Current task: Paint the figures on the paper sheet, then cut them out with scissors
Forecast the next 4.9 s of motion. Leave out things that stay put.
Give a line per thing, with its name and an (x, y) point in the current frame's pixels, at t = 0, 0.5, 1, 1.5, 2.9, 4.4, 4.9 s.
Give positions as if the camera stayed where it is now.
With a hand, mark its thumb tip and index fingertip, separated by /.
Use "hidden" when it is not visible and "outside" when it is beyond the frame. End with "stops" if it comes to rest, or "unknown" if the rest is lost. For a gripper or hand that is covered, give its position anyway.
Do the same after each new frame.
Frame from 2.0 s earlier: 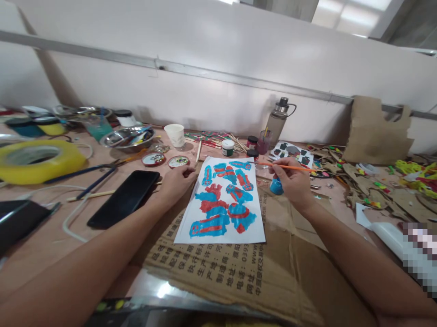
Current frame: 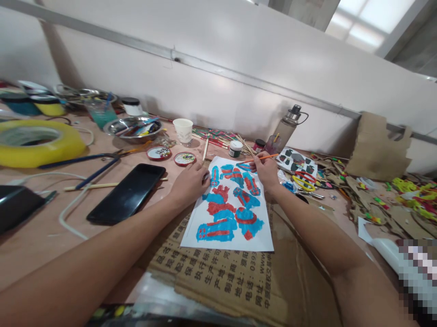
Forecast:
orange-handled paintbrush: (259, 159) (261, 158) (260, 156) (261, 155) (331, 190) (246, 196) (250, 191)
paper sheet with red and blue figures: (229, 200) (229, 200) (229, 200) (229, 200) (233, 197) (252, 224) (252, 224)
left hand: (207, 177)/(209, 180) (207, 178)/(209, 179) (207, 178)/(209, 180) (207, 177)/(209, 179) (210, 158)/(203, 156) (204, 194)/(206, 195) (204, 195)/(205, 196)
right hand: (252, 155)/(254, 161) (253, 155)/(255, 159) (252, 154)/(254, 158) (253, 153)/(256, 157) (321, 182)/(319, 186) (235, 197)/(231, 199) (239, 192)/(236, 195)

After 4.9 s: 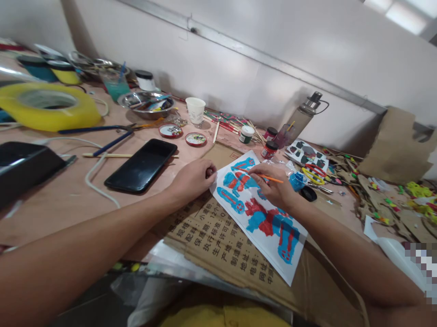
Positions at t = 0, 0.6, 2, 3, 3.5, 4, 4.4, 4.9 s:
orange-handled paintbrush: (261, 176) (265, 165) (255, 191) (255, 188) (258, 188) (256, 196) (255, 196) (264, 197)
right hand: (249, 176)/(245, 179) (255, 159)/(259, 167) (243, 189)/(242, 194) (246, 185)/(244, 191) (247, 188)/(243, 194) (244, 196)/(240, 200) (246, 199)/(241, 203) (254, 198)/(250, 201)

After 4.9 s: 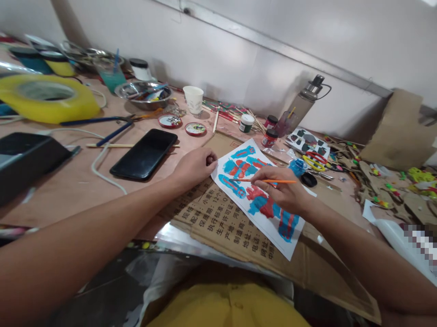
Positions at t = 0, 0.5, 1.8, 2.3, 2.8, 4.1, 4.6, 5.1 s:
orange-handled paintbrush: (264, 181) (280, 183) (276, 190) (276, 192) (277, 191) (284, 176) (290, 175) (279, 187)
right hand: (254, 182)/(251, 186) (268, 184)/(264, 185) (267, 190)/(262, 191) (267, 191)/(263, 193) (268, 191)/(262, 192) (278, 170)/(276, 178) (281, 169)/(277, 173) (269, 184)/(266, 187)

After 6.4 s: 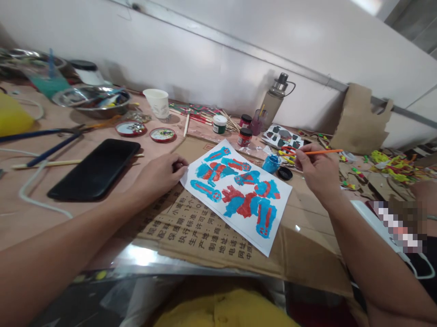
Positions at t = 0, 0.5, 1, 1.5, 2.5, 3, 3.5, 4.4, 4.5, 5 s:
orange-handled paintbrush: (309, 153) (260, 181) (253, 179) (252, 179) (253, 179) (253, 180) (254, 183) (298, 161) (301, 160) (304, 162)
left hand: (185, 169)/(186, 170) (186, 169)/(187, 171) (186, 169)/(187, 171) (186, 169)/(186, 171) (185, 169)/(186, 171) (186, 169)/(187, 171) (186, 169)/(186, 171) (185, 167)/(185, 170) (186, 165)/(184, 168) (194, 149)/(190, 153)
right hand: (295, 151)/(296, 157) (243, 180)/(240, 183) (240, 180)/(237, 183) (241, 179)/(237, 182) (241, 179)/(238, 183) (241, 181)/(238, 183) (242, 182)/(238, 185) (289, 156)/(285, 160) (294, 154)/(290, 159) (296, 154)/(291, 159)

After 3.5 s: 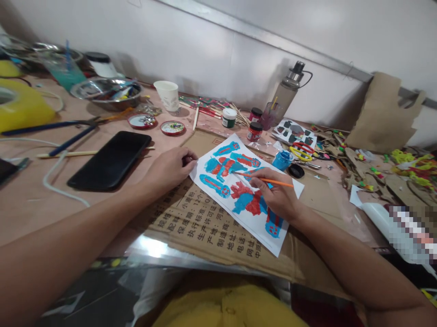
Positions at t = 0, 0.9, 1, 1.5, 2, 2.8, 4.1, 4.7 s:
orange-handled paintbrush: (265, 180) (314, 159) (318, 158) (321, 160) (326, 162) (332, 157) (330, 155) (328, 162)
left hand: (195, 163)/(195, 165) (195, 161)/(194, 163) (195, 159)/(193, 162) (204, 142)/(200, 147) stops
right hand: (252, 178)/(247, 182) (305, 152)/(300, 157) (310, 151)/(304, 156) (313, 151)/(305, 156) (317, 153)/(308, 155) (326, 149)/(315, 153) (325, 147)/(317, 152) (325, 157)/(312, 157)

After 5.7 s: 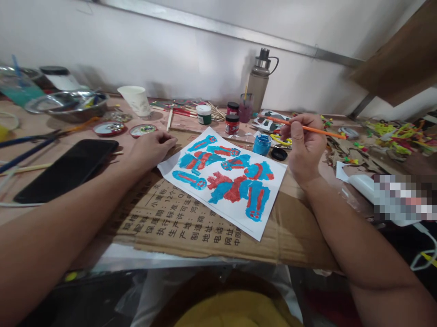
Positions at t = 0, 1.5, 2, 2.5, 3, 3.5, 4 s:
orange-handled paintbrush: (302, 127) (315, 108) (268, 81) (255, 95) stops
black paint jar lid: (279, 153) (279, 153) (279, 153) (279, 153) (279, 153) (284, 147) (270, 131)
right hand: (294, 123)/(289, 125) (308, 102)/(302, 113) (271, 79)/(268, 82) (261, 91)/(265, 89) (280, 163)/(276, 150) (282, 156)/(277, 140) (270, 150)/(261, 130)

